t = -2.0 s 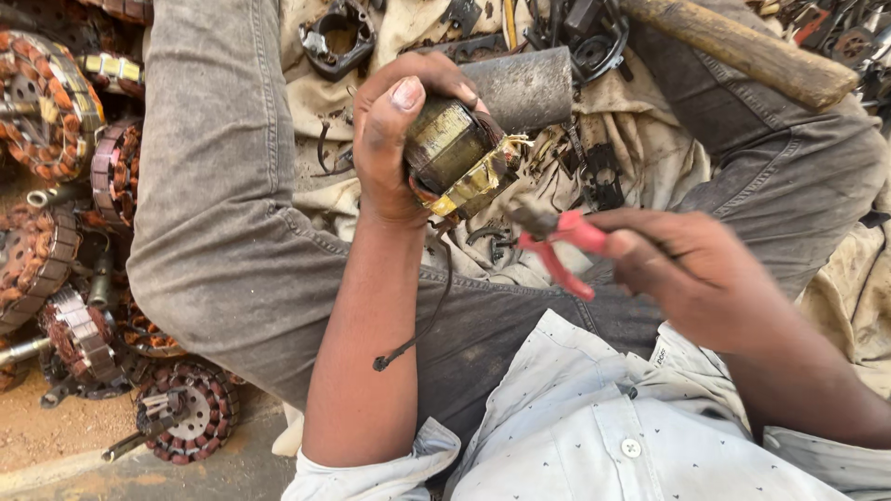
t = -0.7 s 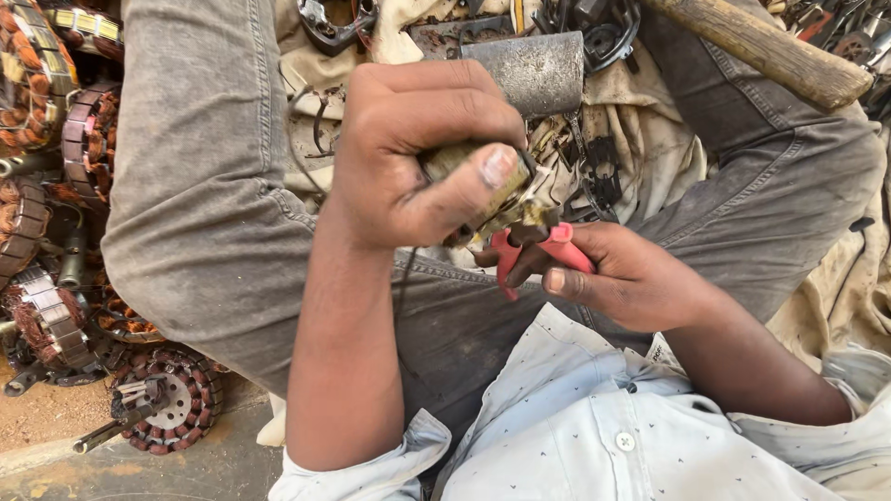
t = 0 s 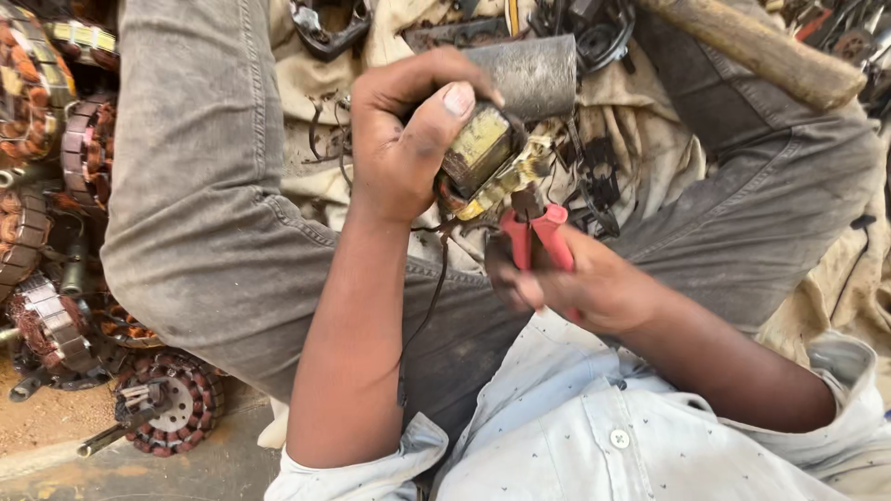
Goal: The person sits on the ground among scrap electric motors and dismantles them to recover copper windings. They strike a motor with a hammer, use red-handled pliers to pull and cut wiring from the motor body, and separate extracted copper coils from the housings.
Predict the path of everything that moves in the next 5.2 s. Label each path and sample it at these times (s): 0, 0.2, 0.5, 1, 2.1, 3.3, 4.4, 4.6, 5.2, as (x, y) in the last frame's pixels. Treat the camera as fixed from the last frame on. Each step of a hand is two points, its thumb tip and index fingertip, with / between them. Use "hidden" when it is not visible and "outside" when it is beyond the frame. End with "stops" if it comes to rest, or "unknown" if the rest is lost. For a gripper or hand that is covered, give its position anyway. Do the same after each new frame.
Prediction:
small motor stator with yellow insulation: (487, 157) (487, 149) (490, 134) (452, 132) (464, 182) (464, 188) (427, 175) (432, 163) (435, 159)
red-handled pliers: (536, 228) (548, 218) (550, 194) (546, 163) (583, 252) (567, 241) (529, 306) (534, 247) (495, 276)
left hand: (460, 101)/(486, 106) (457, 78)/(483, 88) (448, 59)/(477, 81) (388, 62)/(438, 67) (432, 129)/(473, 127) (489, 185)/(494, 164) (361, 91)/(434, 125) (369, 87)/(438, 118) (381, 87)/(444, 116)
right hand: (523, 292)/(519, 268) (504, 264)/(527, 247) (525, 220)/(531, 189) (538, 177)/(585, 154) (588, 303)/(577, 302) (573, 285)/(606, 276) (548, 365)/(510, 333) (531, 293)/(529, 301) (540, 308)/(510, 347)

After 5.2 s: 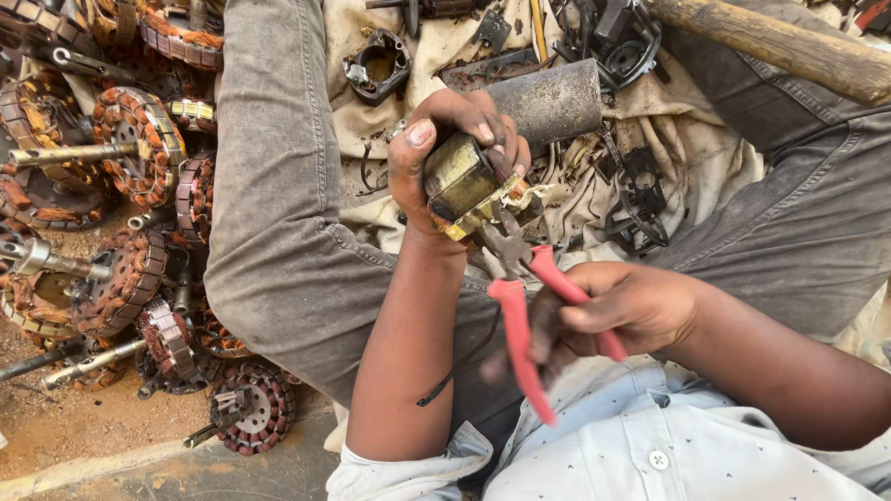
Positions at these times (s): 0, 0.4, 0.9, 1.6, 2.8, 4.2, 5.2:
small motor stator with yellow insulation: (469, 184) (494, 193) (505, 184) (530, 167) (496, 169) (526, 187) (510, 184)
red-handled pliers: (532, 287) (533, 300) (578, 281) (552, 266) (594, 219) (600, 212) (605, 216)
left hand: (419, 127)/(475, 145) (460, 148)/(509, 156) (466, 142)/(510, 135) (502, 107)/(518, 113) (452, 125)/(487, 117) (525, 158)/(529, 143) (537, 175)/(530, 157)
right hand: (576, 315)/(551, 354) (558, 305)/(533, 356) (637, 297)/(608, 345) (569, 307)/(573, 243) (619, 264)/(603, 221) (584, 245)/(571, 227) (618, 255)/(637, 230)

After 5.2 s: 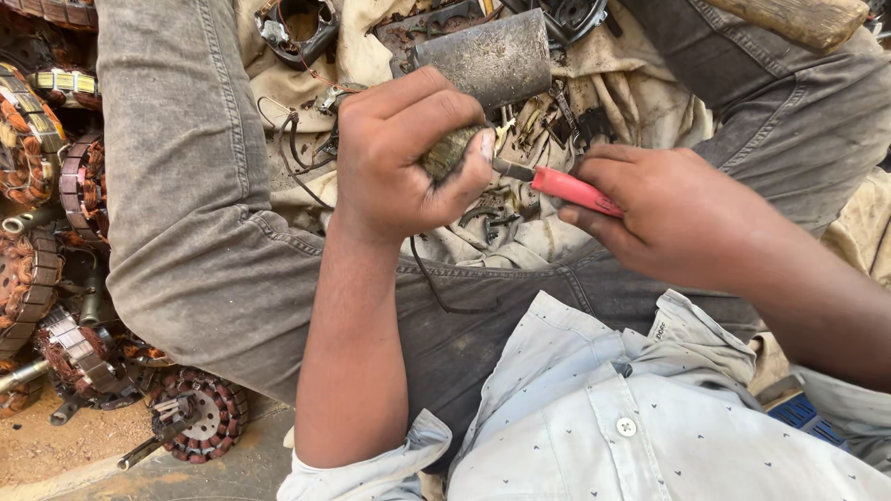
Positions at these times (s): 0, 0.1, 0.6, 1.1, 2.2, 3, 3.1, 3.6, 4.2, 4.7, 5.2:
small motor stator with yellow insulation: (451, 154) (447, 151) (446, 139) (413, 147) (507, 219) (433, 149) (434, 150) (422, 152) (445, 160) (447, 163) (439, 159)
red-handled pliers: (557, 184) (552, 186) (559, 193) (562, 208) (617, 82) (542, 207) (537, 211) (493, 204) (549, 214) (539, 208) (507, 211)
left hand: (480, 143)/(471, 122) (473, 131)/(466, 121) (396, 86)/(433, 84) (350, 79)/(402, 91) (526, 155)/(546, 186) (357, 58)/(431, 91) (361, 67)/(426, 95) (342, 80)/(418, 92) (393, 106)/(446, 112) (408, 109)/(434, 109) (387, 109)/(422, 106)
right hand: (571, 224)/(590, 197) (555, 228)/(582, 200) (565, 230)/(569, 208) (590, 294)/(517, 239) (667, 143)/(623, 169) (603, 220)/(577, 179) (592, 223)/(563, 178) (525, 213)/(515, 178) (586, 250)/(564, 190) (552, 234)/(538, 178) (549, 226)/(528, 191)

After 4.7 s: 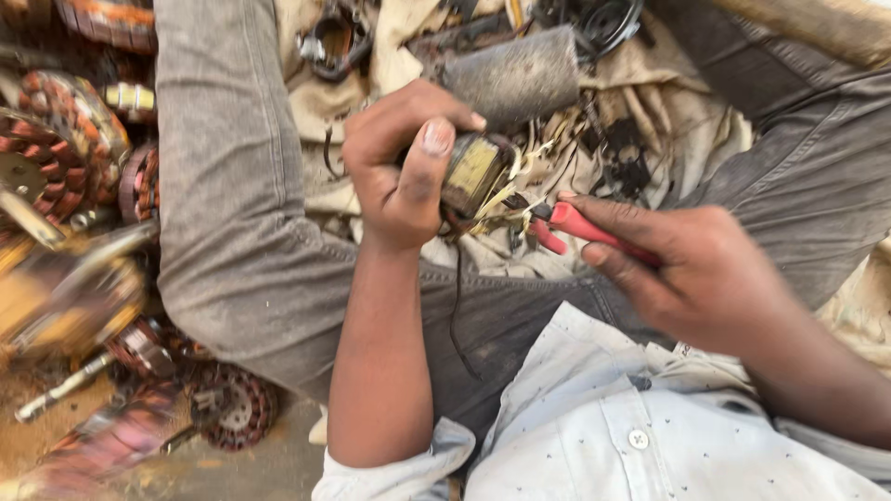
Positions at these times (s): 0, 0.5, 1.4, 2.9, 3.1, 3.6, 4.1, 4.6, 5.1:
small motor stator with yellow insulation: (475, 178) (467, 175) (450, 175) (421, 159) (423, 156) (468, 168) (471, 171) (472, 156) (493, 159)
red-handled pliers: (564, 223) (532, 223) (557, 243) (539, 182) (532, 166) (543, 149) (557, 154) (557, 140) (563, 153)
left hand: (439, 128)/(463, 126) (419, 129)/(452, 123) (463, 158)/(469, 129) (349, 97)/(412, 102) (345, 106)/(408, 105) (407, 126)/(445, 115) (413, 138)/(443, 118) (434, 120)/(451, 110) (448, 112)/(471, 107)
right hand: (576, 249)/(563, 193) (574, 239)/(554, 204) (557, 287)/(533, 225) (557, 262)/(530, 192) (553, 256)/(504, 204) (547, 219)/(516, 194) (581, 231)/(542, 198) (557, 210)/(530, 192) (537, 206)/(568, 151)

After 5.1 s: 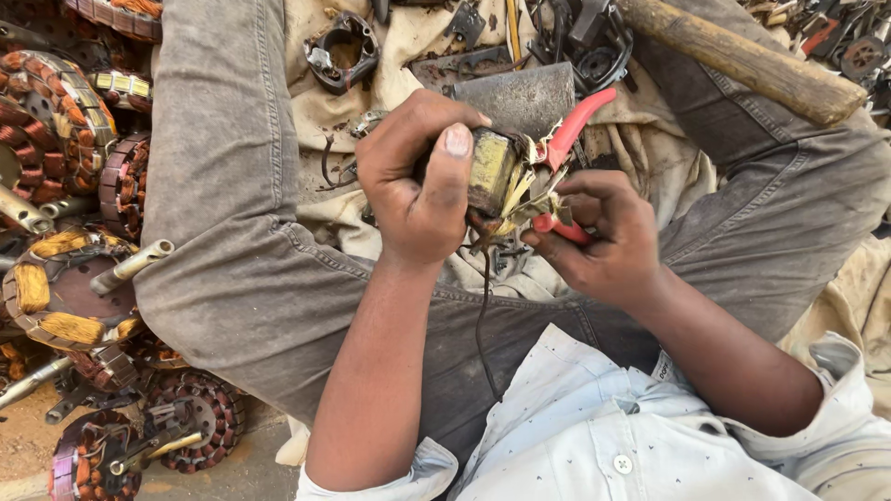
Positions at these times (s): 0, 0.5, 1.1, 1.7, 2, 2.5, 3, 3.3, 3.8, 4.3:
small motor stator with yellow insulation: (496, 180) (490, 179) (479, 204) (474, 194) (481, 199) (498, 215) (498, 219) (515, 234) (518, 232) (520, 219)
red-handled pliers: (555, 181) (625, 177) (549, 248) (533, 243) (524, 248) (555, 278) (562, 290) (561, 297) (553, 297) (580, 261)
left hand: (457, 131)/(477, 129) (448, 122)/(478, 125) (446, 159)/(474, 153) (468, 165)/(477, 142) (491, 173)/(499, 154) (525, 196)/(523, 190) (526, 214)/(519, 207) (541, 225)/(531, 219) (548, 228)/(533, 215) (507, 162)/(525, 175)
right hand: (527, 230)/(561, 179) (636, 219)/(664, 150) (608, 260)/(577, 220) (536, 262)/(551, 242) (535, 284)/(520, 275) (630, 386)/(540, 279) (566, 346)/(538, 294) (556, 329)/(545, 315) (532, 320)/(553, 314) (541, 287)/(564, 282)

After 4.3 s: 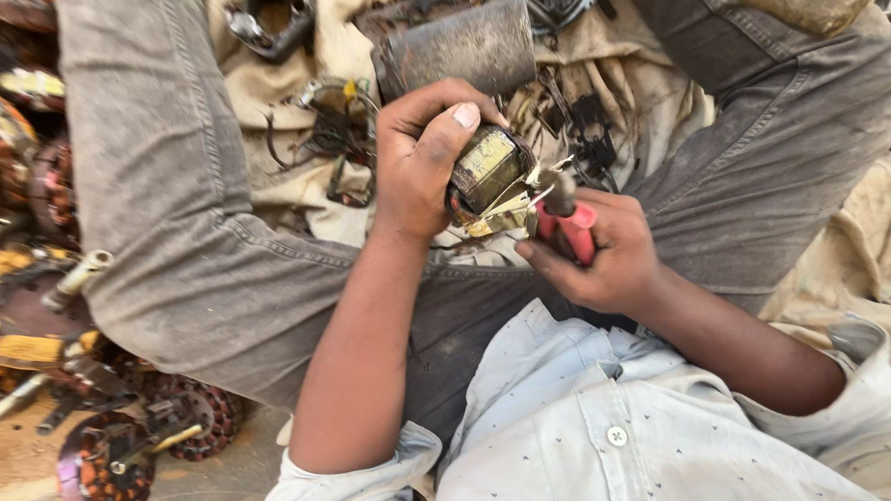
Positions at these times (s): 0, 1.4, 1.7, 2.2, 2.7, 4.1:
small motor stator with yellow insulation: (490, 177) (438, 145) (423, 124) (438, 105) (408, 100) (397, 119)
red-handled pliers: (565, 216) (552, 189) (562, 185) (521, 181) (484, 168) (552, 94)
left hand: (468, 113)/(491, 126) (386, 91)/(420, 86) (364, 66)/(394, 68) (383, 42)/(400, 71) (350, 36)/(377, 75) (302, 50)/(365, 48)
right hand: (526, 248)/(550, 240) (538, 230)/(533, 219) (545, 219)/(542, 167) (507, 222)/(511, 182) (475, 205)/(505, 176) (521, 169)/(520, 151)

